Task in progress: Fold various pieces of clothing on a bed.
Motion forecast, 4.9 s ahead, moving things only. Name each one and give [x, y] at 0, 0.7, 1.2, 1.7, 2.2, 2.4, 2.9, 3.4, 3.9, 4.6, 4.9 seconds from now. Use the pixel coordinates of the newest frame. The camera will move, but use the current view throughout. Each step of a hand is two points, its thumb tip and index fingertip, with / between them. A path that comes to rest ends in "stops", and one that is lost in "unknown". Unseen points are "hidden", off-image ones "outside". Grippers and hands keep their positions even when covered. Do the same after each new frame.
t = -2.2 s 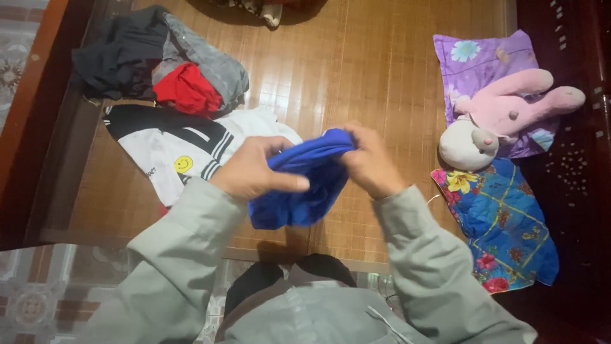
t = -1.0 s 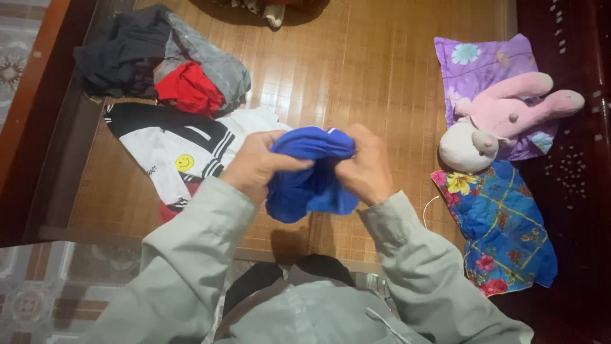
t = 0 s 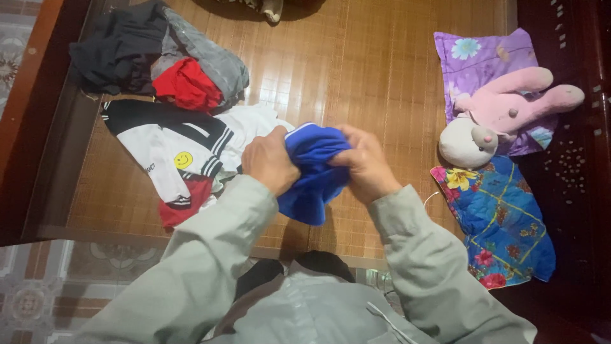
blue long-sleeved polo shirt: [313, 172] [306, 170] [310, 175] [314, 172] [307, 178] [305, 170] [297, 170] [293, 161] [300, 171] [295, 168] [298, 174]
left hand: [290, 162]/[284, 144] [284, 165]/[279, 153] [307, 166]/[310, 144] [307, 169]/[313, 155] [301, 168]/[309, 161] [301, 172]/[320, 178] [288, 135]/[313, 151] [213, 143]/[225, 145] [290, 139]/[318, 147] [271, 150]/[274, 149] [244, 161]/[230, 173]
right hand: [334, 159]/[322, 138] [315, 164]/[306, 147] [324, 160]/[314, 146] [334, 159]/[319, 144] [321, 165]/[313, 152] [319, 161]/[327, 149] [318, 158]/[327, 164] [508, 132]/[497, 126] [291, 184]/[306, 151] [325, 159]/[322, 160] [326, 179]/[335, 157]

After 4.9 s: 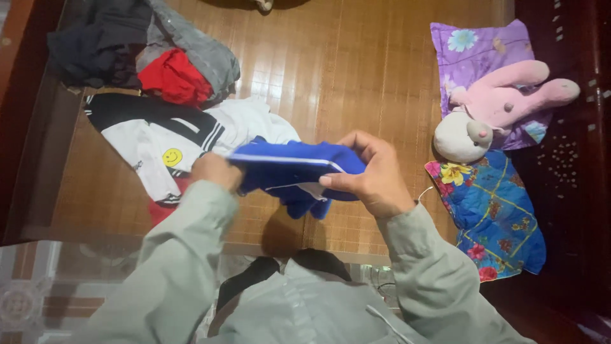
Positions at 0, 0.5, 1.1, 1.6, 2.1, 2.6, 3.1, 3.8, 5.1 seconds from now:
blue long-sleeved polo shirt: [294, 172] [293, 169] [307, 170] [324, 180] [331, 167] [305, 210] [299, 183] [307, 155] [309, 122]
left hand: [237, 157]/[223, 169] [218, 142]/[225, 133] [247, 155]/[248, 154] [223, 152]/[229, 156] [268, 127]/[266, 129] [248, 206]/[248, 196] [254, 150]/[256, 144] [276, 106]/[269, 108] [273, 178]/[269, 160]
right hand: [324, 179]/[333, 155] [374, 157]/[376, 149] [360, 174]/[349, 159] [418, 187]/[413, 179] [390, 142]/[386, 143] [345, 205]/[343, 192] [353, 168]/[357, 160] [355, 133]/[354, 127] [338, 191]/[345, 183]

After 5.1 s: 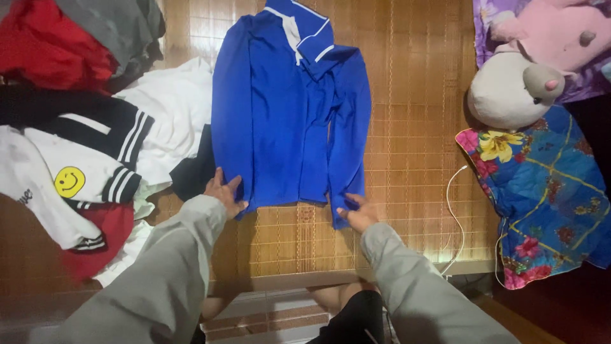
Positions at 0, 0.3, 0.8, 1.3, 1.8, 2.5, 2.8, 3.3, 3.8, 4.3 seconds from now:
blue long-sleeved polo shirt: [288, 115] [289, 131] [291, 121] [282, 130] [274, 122] [282, 120] [278, 132] [289, 145] stops
left hand: [246, 205]/[238, 177] [253, 205]/[242, 197] [236, 185]/[228, 187] [105, 180]/[95, 180] [142, 175]/[131, 171] [255, 210]/[245, 195] [236, 209]/[232, 211] [241, 234]/[234, 235] [262, 226]/[250, 201] [260, 231]/[254, 224]
right hand: [339, 211]/[348, 194] [344, 218]/[355, 212] [345, 193]/[354, 198] [388, 183]/[392, 184] [385, 177]/[393, 179] [323, 202]/[325, 193] [337, 205]/[339, 204] [351, 229]/[349, 228] [356, 219]/[362, 214] [344, 228]/[346, 211]

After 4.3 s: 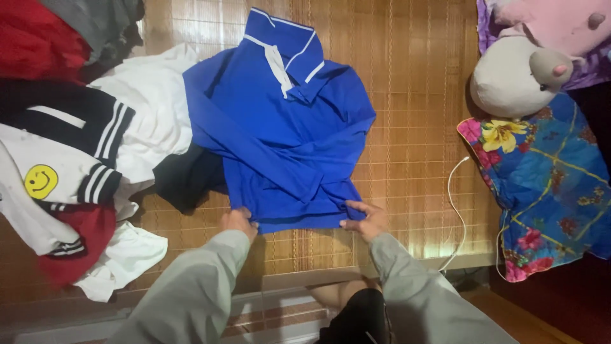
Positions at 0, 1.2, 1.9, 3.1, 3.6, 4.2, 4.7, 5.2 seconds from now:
blue long-sleeved polo shirt: [284, 132] [286, 141] [286, 146] [284, 150] [286, 148] [290, 143] [296, 167] [298, 167]
small black garment: [188, 178] [188, 178] [188, 178] [188, 178] [188, 178] [188, 178] [184, 194] [237, 229]
left hand: [254, 223]/[249, 216] [229, 240]/[233, 219] [222, 143]/[202, 127] [234, 165]/[231, 160] [240, 158]/[238, 164] [256, 215]/[257, 182] [235, 218]/[241, 205] [236, 154]/[229, 154]
right hand: [343, 222]/[344, 203] [363, 230]/[360, 223] [366, 154]/[371, 143] [334, 192]/[333, 181] [325, 190]/[325, 171] [338, 210]/[336, 183] [354, 223]/[354, 215] [363, 182]/[372, 173]

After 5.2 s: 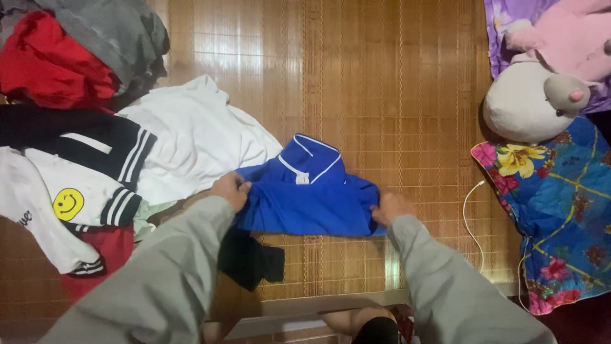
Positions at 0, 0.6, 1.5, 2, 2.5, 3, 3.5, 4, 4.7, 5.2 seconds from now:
blue long-sleeved polo shirt: [307, 196] [307, 194] [320, 193] [319, 192] [325, 188] [324, 190] [305, 188] [267, 192] stops
small black garment: [248, 258] [251, 260] [255, 251] [218, 223] stops
left hand: [248, 184]/[241, 183] [238, 221]/[244, 206] [258, 183]/[237, 158] [254, 241]/[261, 204] [293, 227]/[299, 193] [322, 242]/[323, 199] [302, 205]/[299, 194] [245, 220]/[240, 202] [249, 202]/[226, 180] [279, 236]/[278, 199]
right hand: [372, 210]/[380, 201] [369, 228]/[359, 206] [368, 209]/[379, 180] [339, 224]/[333, 189] [346, 214]/[352, 193] [387, 200]/[389, 204] [344, 197]/[356, 188] [258, 219]/[254, 197] [294, 197]/[301, 189] [294, 205]/[308, 200]

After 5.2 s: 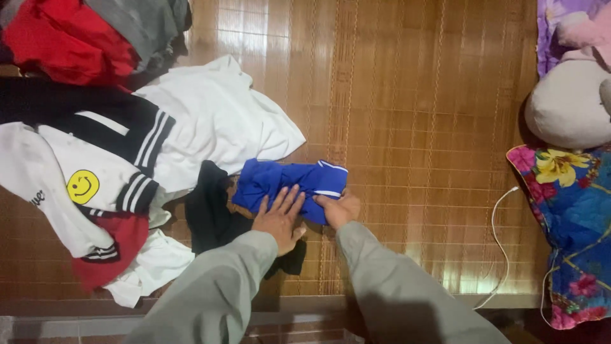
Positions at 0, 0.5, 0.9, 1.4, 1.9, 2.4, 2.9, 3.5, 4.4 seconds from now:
blue long-sleeved polo shirt: [291, 187] [307, 189] [289, 183] [277, 185] [290, 196] [326, 202] [354, 253] [362, 312] [409, 186]
left hand: [301, 230]/[303, 191] [294, 215]/[284, 189] [276, 176]/[296, 183] [271, 182]/[259, 182] [290, 189]/[292, 190] [328, 196]/[322, 178] [368, 257]/[347, 219] outside/[358, 289] [416, 238]/[369, 131]
right hand: [317, 198]/[331, 193] [333, 200]/[350, 190] [289, 210]/[305, 189] [280, 210]/[286, 191] [294, 196]/[297, 181] [340, 191]/[336, 177] [383, 203]/[378, 201] [403, 261]/[396, 228] [503, 149]/[487, 147]

